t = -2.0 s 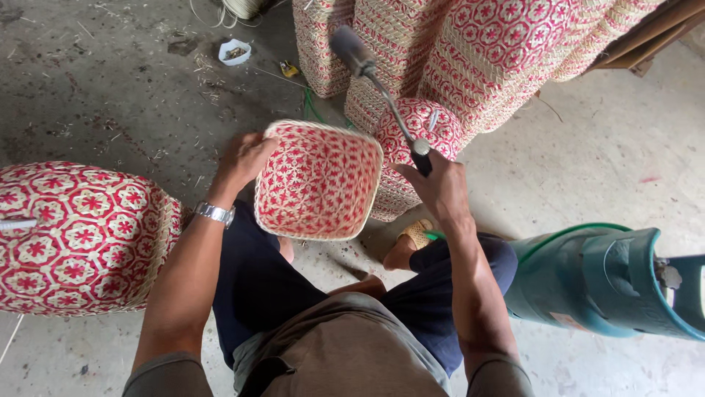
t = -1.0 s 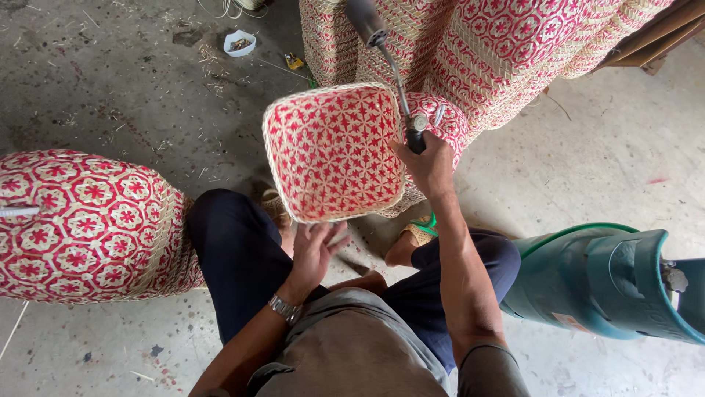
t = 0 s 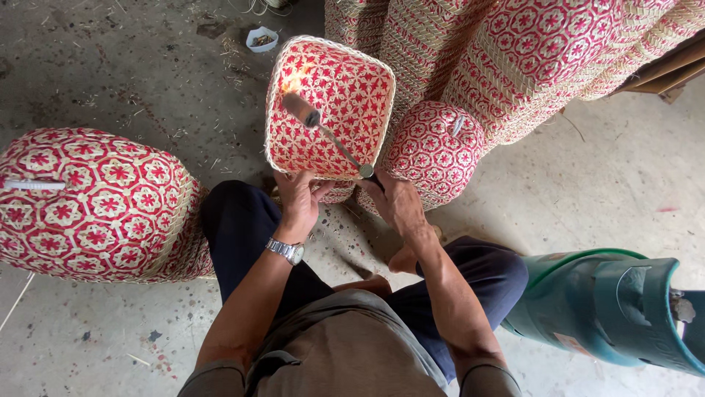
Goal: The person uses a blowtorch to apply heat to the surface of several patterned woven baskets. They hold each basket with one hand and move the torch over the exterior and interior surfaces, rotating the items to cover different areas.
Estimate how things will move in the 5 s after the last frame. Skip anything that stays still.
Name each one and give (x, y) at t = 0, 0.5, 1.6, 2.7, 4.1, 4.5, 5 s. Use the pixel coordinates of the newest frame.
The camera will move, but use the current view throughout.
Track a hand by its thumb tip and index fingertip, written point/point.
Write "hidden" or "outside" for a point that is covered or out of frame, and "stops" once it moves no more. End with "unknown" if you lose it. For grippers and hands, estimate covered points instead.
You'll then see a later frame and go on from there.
gas blowtorch with green hose: (336, 143) (352, 171) (382, 124) (408, 149) (420, 135) (412, 159) (436, 160)
red patterned domed woven basket lid: (329, 108) (292, 89) (315, 102) (311, 103) (328, 121) (326, 120) (317, 118)
left hand: (312, 169)/(293, 153) (288, 158)/(255, 144) (293, 160)/(276, 143) (280, 148)/(269, 128) (290, 149)/(282, 131) (278, 128)/(264, 104) (289, 102)/(304, 73)
right hand: (364, 183)/(374, 175) (385, 216)/(391, 199) (393, 176)/(401, 177) (419, 198)/(428, 203) (437, 188)/(441, 209) (444, 210)/(444, 207) (464, 205)/(468, 231)

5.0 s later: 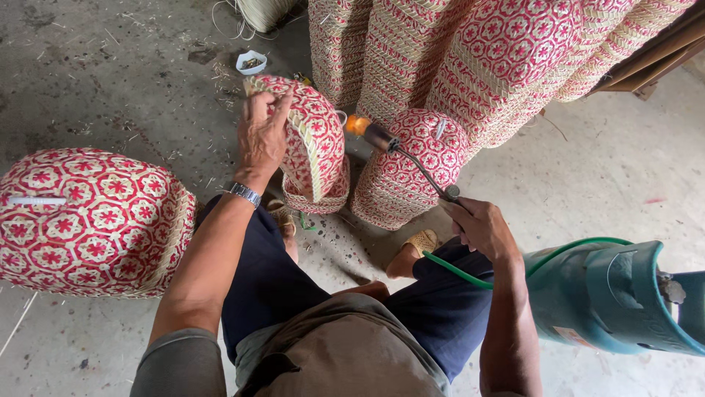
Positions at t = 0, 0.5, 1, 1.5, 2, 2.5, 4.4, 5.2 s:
gas blowtorch with green hose: (416, 163) (429, 155) (423, 169) (421, 111) (427, 107) (412, 114) (388, 132) (383, 120)
red patterned domed woven basket lid: (303, 132) (281, 161) (274, 96) (323, 130) (360, 191) (358, 207) (67, 199) (74, 207)
left hand: (276, 120)/(287, 92) (237, 126)/(238, 115) (241, 135)/(248, 139) (278, 164)/(280, 160) (335, 228)/(325, 224) (294, 195)/(280, 173) outside (304, 174)/(298, 164)
right hand: (447, 203)/(453, 228) (470, 199)/(474, 221) (471, 209)/(469, 226) (406, 176)/(411, 192) (387, 174)/(393, 177) (388, 193)/(395, 191) (391, 194)/(398, 197) (385, 180)/(399, 187)

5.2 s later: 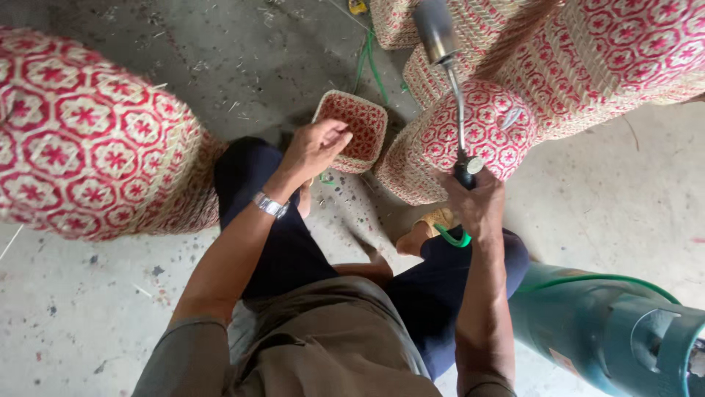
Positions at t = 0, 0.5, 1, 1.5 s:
gas blowtorch with green hose: (458, 101) (428, 106) (420, 106) (455, 90)
red patterned square woven basket: (351, 130) (340, 143) (342, 148) (343, 116)
left hand: (347, 139)/(341, 124) (331, 153)/(314, 173) (330, 170)/(316, 179) (326, 157)/(324, 150)
right hand: (439, 173)/(452, 185) (426, 162)/(435, 165) (423, 159)/(430, 153) (432, 157)/(443, 169)

